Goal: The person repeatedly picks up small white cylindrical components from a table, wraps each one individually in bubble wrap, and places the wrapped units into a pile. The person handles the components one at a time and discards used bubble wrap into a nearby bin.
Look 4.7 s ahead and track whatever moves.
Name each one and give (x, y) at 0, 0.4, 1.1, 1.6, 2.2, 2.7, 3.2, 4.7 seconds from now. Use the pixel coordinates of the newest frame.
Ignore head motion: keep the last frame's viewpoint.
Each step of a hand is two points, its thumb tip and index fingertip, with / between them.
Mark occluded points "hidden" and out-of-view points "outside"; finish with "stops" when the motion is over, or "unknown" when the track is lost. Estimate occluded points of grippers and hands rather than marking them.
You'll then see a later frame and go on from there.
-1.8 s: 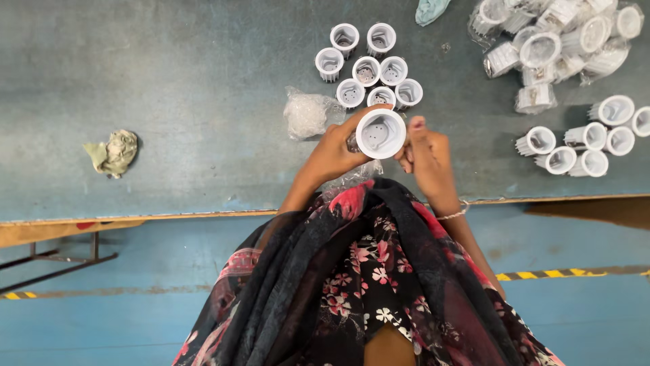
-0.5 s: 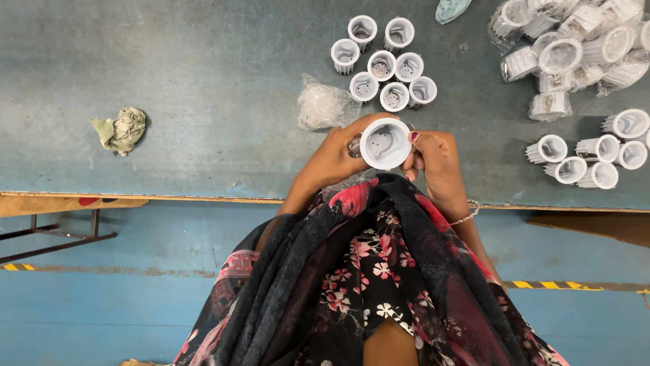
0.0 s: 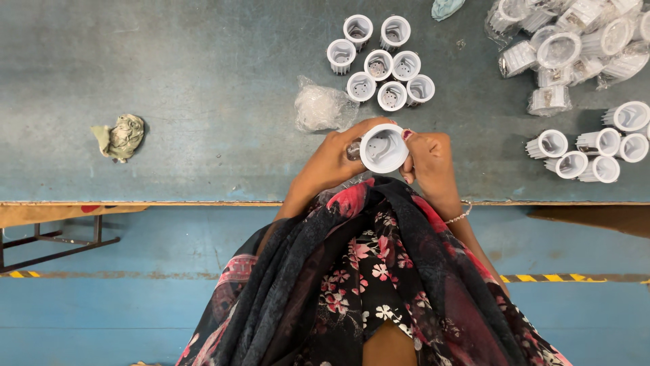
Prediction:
white cylindrical housing: (384, 148) (421, 132) (519, 155) stops
white cylindrical housing: (559, 51) (559, 51) (559, 51) (478, 72) (396, 114) (374, 109) (377, 106) (400, 113)
clear plastic wrapper: (352, 153) (367, 165) (317, 135) (337, 120) (372, 157) (366, 151) (364, 155) (352, 141)
clear plastic wrapper: (559, 51) (559, 51) (559, 51) (476, 71) (397, 110) (404, 115) (384, 134) (360, 116)
left hand: (379, 160)/(389, 123) (398, 156)/(407, 101) (311, 88)/(310, 77) (349, 86)/(352, 80) (388, 101)/(396, 95) (362, 89)/(373, 85) (361, 84)/(371, 77) (341, 85)/(354, 87)
right hand: (408, 134)/(408, 164) (434, 132)/(427, 136) (546, 92)/(573, 88) (485, 76)/(489, 78) (399, 126)/(398, 103) (426, 133)/(429, 115) (413, 146)/(392, 139) (425, 117)/(428, 109)

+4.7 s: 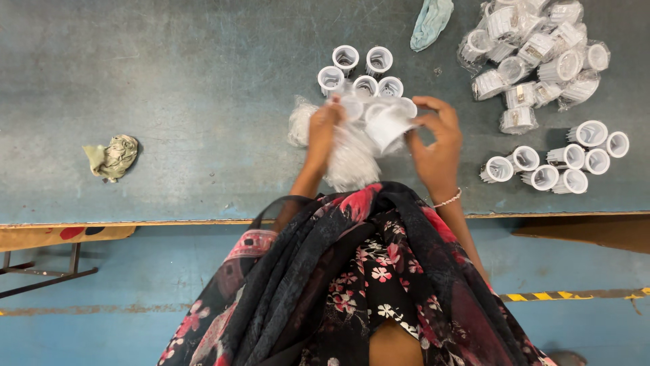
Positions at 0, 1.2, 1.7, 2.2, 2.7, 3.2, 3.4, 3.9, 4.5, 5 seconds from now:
white cylindrical housing: (388, 125) (394, 137) (393, 133) (388, 132) (390, 133) (389, 133) (393, 138) (461, 175) (463, 180) (464, 179)
clear bag stuffed with plastic wrap: (302, 123) (302, 123) (302, 123) (302, 123) (302, 123) (302, 123) (302, 123) (308, 96) (317, 99) (349, 93)
clear plastic wrapper: (350, 132) (366, 176) (368, 177) (366, 176) (367, 176) (363, 174) (365, 174) (309, 139) (309, 149) (344, 138)
left hand: (332, 106)/(344, 108) (396, 165)/(392, 117) (389, 159)/(385, 113) (388, 156)/(383, 111) (387, 158)/(382, 110) (385, 157)/(382, 117) (391, 162)/(389, 117) (321, 114)/(297, 98) (297, 98)/(300, 103) (321, 103)/(330, 101)
right hand: (410, 130)/(413, 124) (428, 122)/(410, 147) (385, 156)/(399, 132) (386, 158)/(395, 134) (384, 156)/(396, 134) (400, 152)/(399, 144) (403, 143)/(403, 150) (465, 180)/(459, 182) (454, 173)/(454, 182) (350, 156)/(339, 113)

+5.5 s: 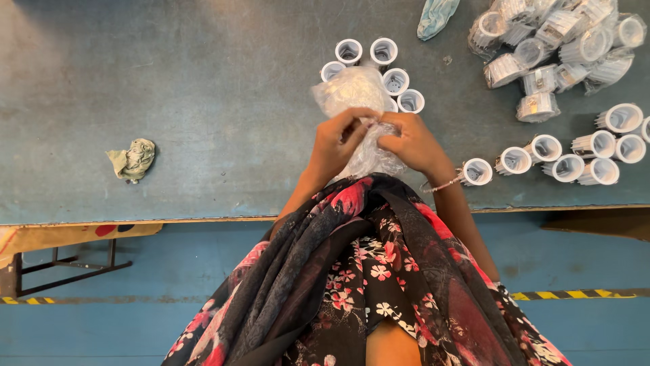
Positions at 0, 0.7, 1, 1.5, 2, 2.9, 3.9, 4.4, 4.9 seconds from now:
clear bag stuffed with plastic wrap: (352, 94) (372, 114) (364, 133) (326, 130) (296, 154) (339, 139) (347, 150) (354, 214) hidden
bundle of clear plastic wrap: (368, 162) (368, 162) (368, 162) (368, 162) (338, 159) (360, 146) (374, 154) (360, 187) (244, 250)
clear plastic wrapper: (368, 142) (366, 124) hidden hidden hidden hidden hidden hidden hidden
left hand: (365, 123)/(369, 113) (356, 128)/(359, 124) (388, 155)/(388, 151) (343, 130)/(334, 109) (292, 154)/(285, 142) (344, 138)/(337, 131) (361, 149)/(350, 140) (358, 200)/(349, 191) (242, 247)/(242, 245)
right hand: (382, 139)/(372, 119) (363, 137)/(369, 102) (368, 136)/(367, 125) (357, 139)/(347, 125) (349, 168)/(349, 141) (362, 140)/(379, 122) (373, 142)/(381, 120) (353, 164)/(355, 159) (268, 249)/(239, 214)

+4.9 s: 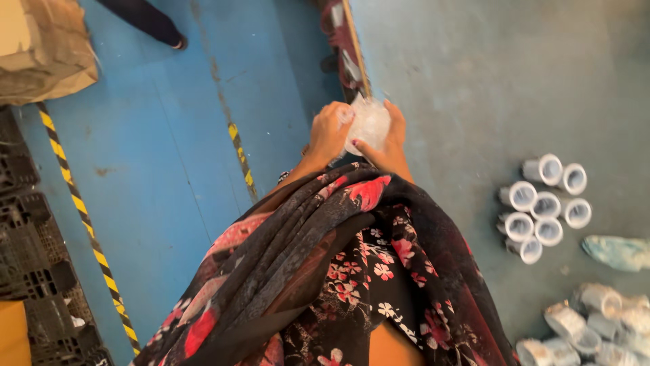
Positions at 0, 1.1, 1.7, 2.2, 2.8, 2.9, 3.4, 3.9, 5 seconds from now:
white cylindrical housing: (564, 319) hidden hidden hidden hidden hidden hidden hidden (497, 246)
bundle of clear plastic wrap: (367, 124) outside outside outside hidden hidden hidden hidden hidden
clear plastic wrapper: (564, 319) hidden hidden hidden hidden hidden hidden hidden (497, 246)
left hand: (351, 113)/(349, 111) outside outside outside outside outside (428, 153)/(433, 155) (494, 229)/(499, 229) (527, 246)/(520, 247)
right hand: (355, 142)/(389, 103) outside outside outside outside outside (322, 107)/(330, 106) (415, 295)/(413, 288) (508, 268)/(519, 278)

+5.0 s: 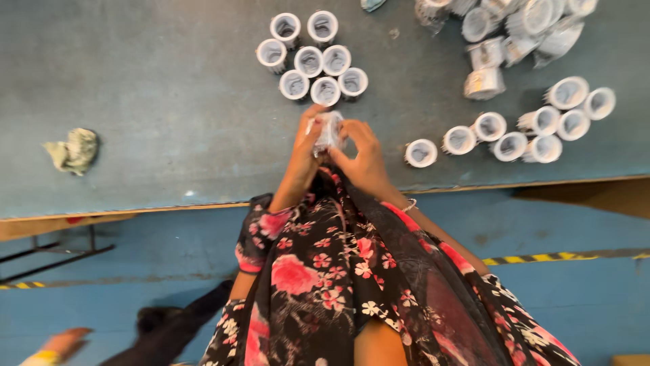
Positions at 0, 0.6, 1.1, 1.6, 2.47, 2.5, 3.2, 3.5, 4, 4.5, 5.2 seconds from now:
white cylindrical housing: (420, 154) (420, 154) (420, 154) (420, 154) (420, 154) (420, 154) (433, 157) (451, 169) (490, 149) (484, 149) (484, 149)
white cylindrical housing: (327, 132) (259, 144) (257, 138) (277, 138) (327, 135) (327, 135) (283, 141) (289, 144) (287, 143) (288, 147) (281, 154)
clear plastic wrapper: (327, 132) (305, 136) (281, 133) (300, 133) (276, 159) (277, 167) (289, 185) (295, 186) (289, 188) stops
left hand: (316, 119)/(327, 115) (265, 112)/(274, 127) (252, 109)/(268, 125) (265, 114)/(279, 126) (269, 119)/(265, 121) (277, 130)/(270, 120) (311, 166)/(306, 120) (311, 167)/(308, 125) (305, 167)/(302, 127) (312, 170)/(308, 125) (307, 173)/(305, 128)
right hand: (331, 146)/(343, 136) (357, 139)/(364, 141) (281, 160)/(287, 155) (305, 160)/(290, 149) (348, 133)/(354, 143) (350, 131)/(355, 142) (416, 163)/(434, 152) (436, 167)/(448, 171) (476, 146)/(488, 149) (346, 161)/(339, 143) (325, 150)/(322, 146)

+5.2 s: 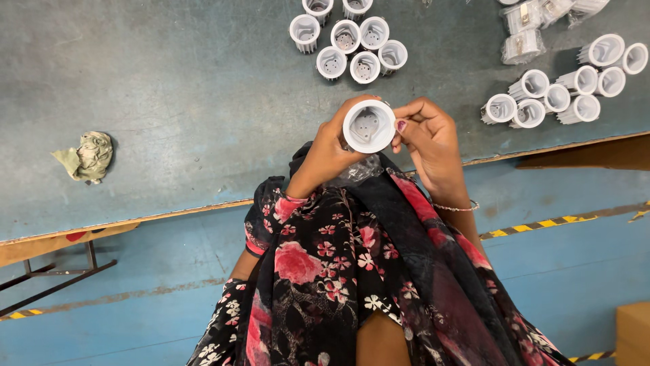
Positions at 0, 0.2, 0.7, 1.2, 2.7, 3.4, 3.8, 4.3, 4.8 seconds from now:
white cylindrical housing: (369, 126) (366, 127) (355, 145) (323, 159) (557, 61) (566, 56) stops
white cylindrical housing: (522, 47) (522, 47) (522, 47) (522, 47) (522, 47) (497, 70) (421, 117) (340, 132) (338, 114)
clear plastic wrapper: (360, 170) (357, 172) (348, 189) (331, 201) (447, 126) (438, 132) (395, 154) (351, 176) (341, 160)
clear plastic wrapper: (522, 47) (522, 47) (522, 47) (522, 47) (522, 47) (497, 68) (421, 117) (359, 129) (347, 118)
left hand: (378, 149)/(375, 100) (378, 152)/(374, 102) (370, 161)/(360, 117) (345, 170)/(327, 129) (448, 98)/(431, 62) (446, 86)/(438, 78) (391, 97)/(414, 102) (328, 102)/(356, 109) (313, 96)/(344, 103)
right hand: (400, 121)/(395, 118) (399, 129)/(390, 119) (383, 126)/(384, 128) (359, 149)/(348, 139) (560, 57)/(566, 50) (515, 66)/(519, 68) (443, 106)/(442, 112) (379, 124)/(367, 123) (362, 129)/(373, 119)

